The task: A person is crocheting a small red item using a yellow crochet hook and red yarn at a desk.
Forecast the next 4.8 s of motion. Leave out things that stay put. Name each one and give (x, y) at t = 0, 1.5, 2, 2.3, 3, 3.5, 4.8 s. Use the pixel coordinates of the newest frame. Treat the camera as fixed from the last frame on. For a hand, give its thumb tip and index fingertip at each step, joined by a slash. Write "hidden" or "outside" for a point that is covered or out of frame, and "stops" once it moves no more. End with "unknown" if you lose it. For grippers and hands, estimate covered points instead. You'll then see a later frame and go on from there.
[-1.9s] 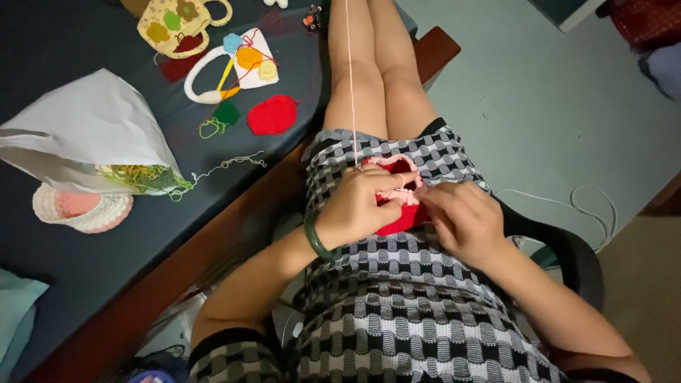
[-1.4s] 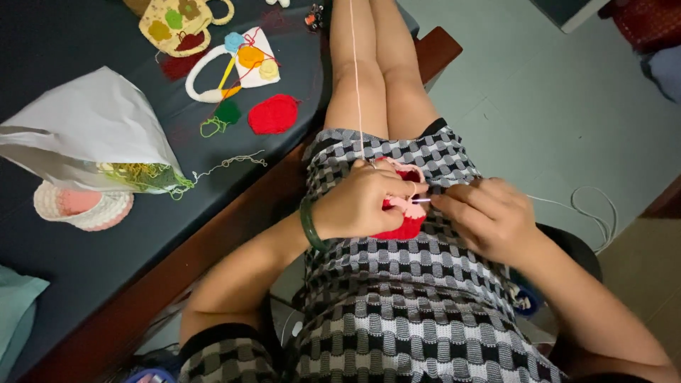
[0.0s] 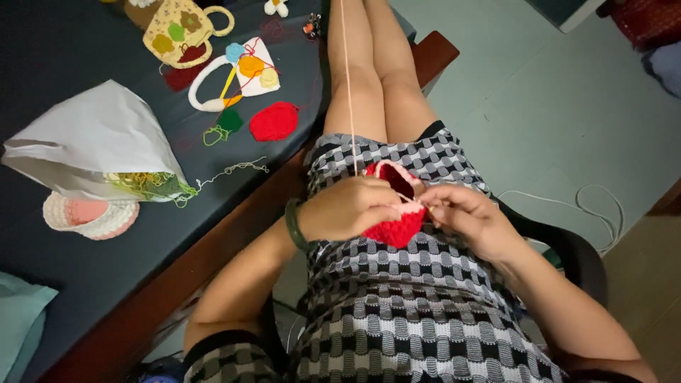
red crocheted pouch with pink rim: (397, 211) (396, 209) (402, 178) (392, 184) (401, 211) (399, 193) (396, 222)
yellow crochet hook: (424, 204) hidden hidden (443, 197) (429, 196) (420, 195) (431, 215)
left hand: (398, 214)/(404, 215) (407, 212)/(406, 207) (416, 195)/(406, 186) (404, 199)/(406, 194) (402, 213)/(403, 214) (420, 199)/(409, 158) (394, 217)/(425, 198)
right hand: (437, 216)/(422, 202) (450, 225)/(428, 213) (431, 199)/(420, 185) (448, 208)/(426, 197) (440, 214)/(412, 201) (425, 198)/(417, 184) (441, 220)/(432, 215)

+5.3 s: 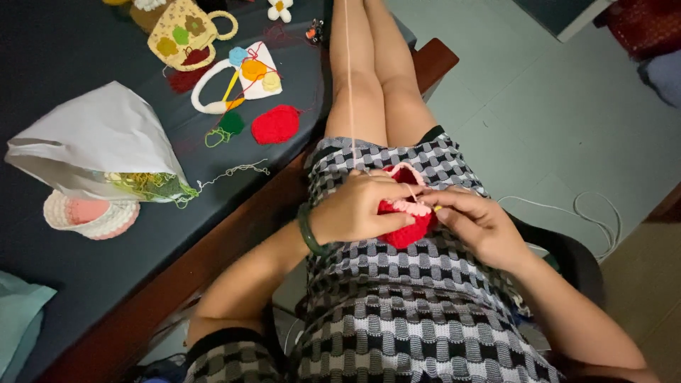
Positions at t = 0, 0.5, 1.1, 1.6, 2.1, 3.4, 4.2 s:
red crocheted pouch with pink rim: (405, 211) (394, 211) (391, 171) (396, 196) (395, 178) (395, 215) (404, 198)
yellow crochet hook: (437, 209) (432, 202) (426, 194) (425, 196) (423, 199) (420, 206) (438, 204)
left hand: (414, 215)/(419, 194) (402, 218)/(401, 218) (417, 197)/(410, 189) (406, 210)/(406, 207) (410, 196)/(412, 175) (392, 216)/(416, 200) (404, 207)/(410, 204)
right hand: (439, 215)/(421, 200) (447, 226)/(427, 215) (429, 200)/(420, 182) (453, 221)/(425, 206) (428, 205)/(413, 188) (442, 209)/(432, 206) (442, 209)/(423, 198)

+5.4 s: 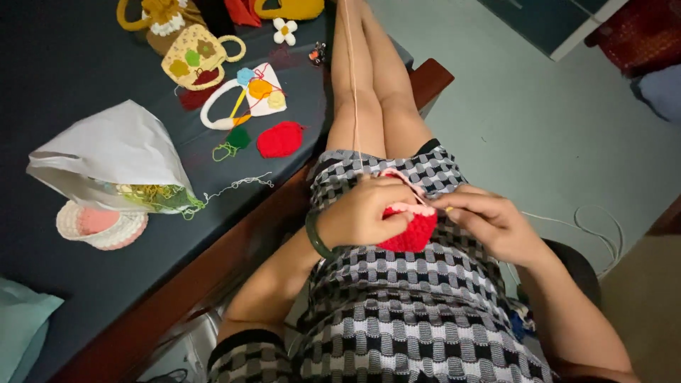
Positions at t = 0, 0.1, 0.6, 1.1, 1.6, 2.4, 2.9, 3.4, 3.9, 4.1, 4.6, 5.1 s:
red crocheted pouch with pink rim: (408, 220) (402, 218) (396, 208) (396, 212) (396, 179) (379, 178) (399, 223) (391, 232) (395, 235) (402, 219) (374, 204) (381, 202)
yellow crochet hook: (448, 210) (442, 208) hidden hidden hidden (424, 198) (423, 207) (422, 216) (442, 224) (438, 213) (427, 260) (417, 256)
pink yarn strand: (353, 90) (351, 93) (346, 95) (345, 99) (347, 94) (349, 94) (351, 101) (348, 105) (353, 104) (354, 102) (349, 112) (345, 115)
left hand: (412, 213)/(416, 214) (403, 213)/(405, 209) (396, 216)/(397, 211) (399, 210)/(398, 208) (412, 197)/(407, 185) (407, 195)/(415, 181) (408, 211)/(410, 199) (398, 224)/(411, 212) (399, 228)/(424, 210) (409, 208)/(419, 201) (390, 234)/(390, 231) (381, 227)/(379, 227)
right hand: (450, 213)/(429, 205) (445, 212)/(427, 204) (445, 217)/(422, 208) (442, 219)/(423, 211) (423, 200)/(416, 191) (427, 203)/(414, 187) (431, 219)/(428, 208) (441, 218)/(432, 216) (441, 228)/(432, 227) (441, 222)/(435, 210) (436, 216)/(410, 207) (411, 228)/(402, 228)

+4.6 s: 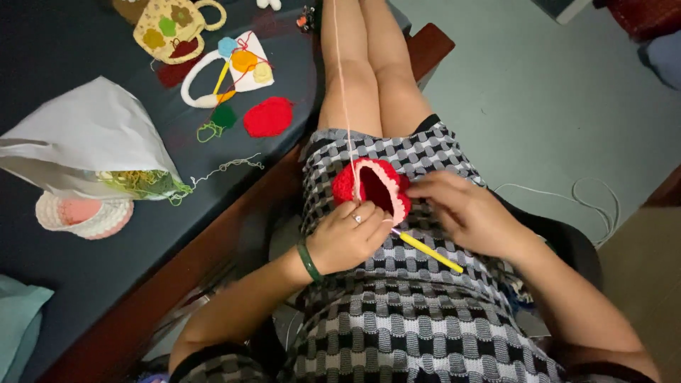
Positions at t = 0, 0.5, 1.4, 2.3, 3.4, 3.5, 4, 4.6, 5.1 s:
red crocheted pouch with pink rim: (371, 191) (379, 188) (388, 183) (376, 179) (357, 137) (354, 134) (370, 142) (378, 126) (383, 151)
yellow crochet hook: (428, 250) (417, 245) (426, 163) (397, 167) (322, 81) (318, 78) (348, 88) (353, 73) (371, 119)
pink yarn strand: (343, 90) (338, 93) (345, 74) (349, 66) (348, 47) (347, 49) (348, 44) (350, 36) (351, 53)
left hand: (389, 224)/(389, 219) (379, 216)/(377, 215) (380, 165)/(382, 174) (368, 148)/(374, 159) (324, 109)/(331, 116) (322, 109)/(327, 115) (337, 114)/(343, 119) (345, 109)/(358, 111) (355, 130)/(361, 137)
right hand: (437, 204)/(411, 195) (411, 216)/(402, 215) (411, 179)/(397, 156) (430, 184)/(399, 140) (433, 120)/(423, 114) (430, 128)/(419, 124) (431, 127)/(415, 124) (434, 124)/(405, 115) (434, 126)/(401, 122)

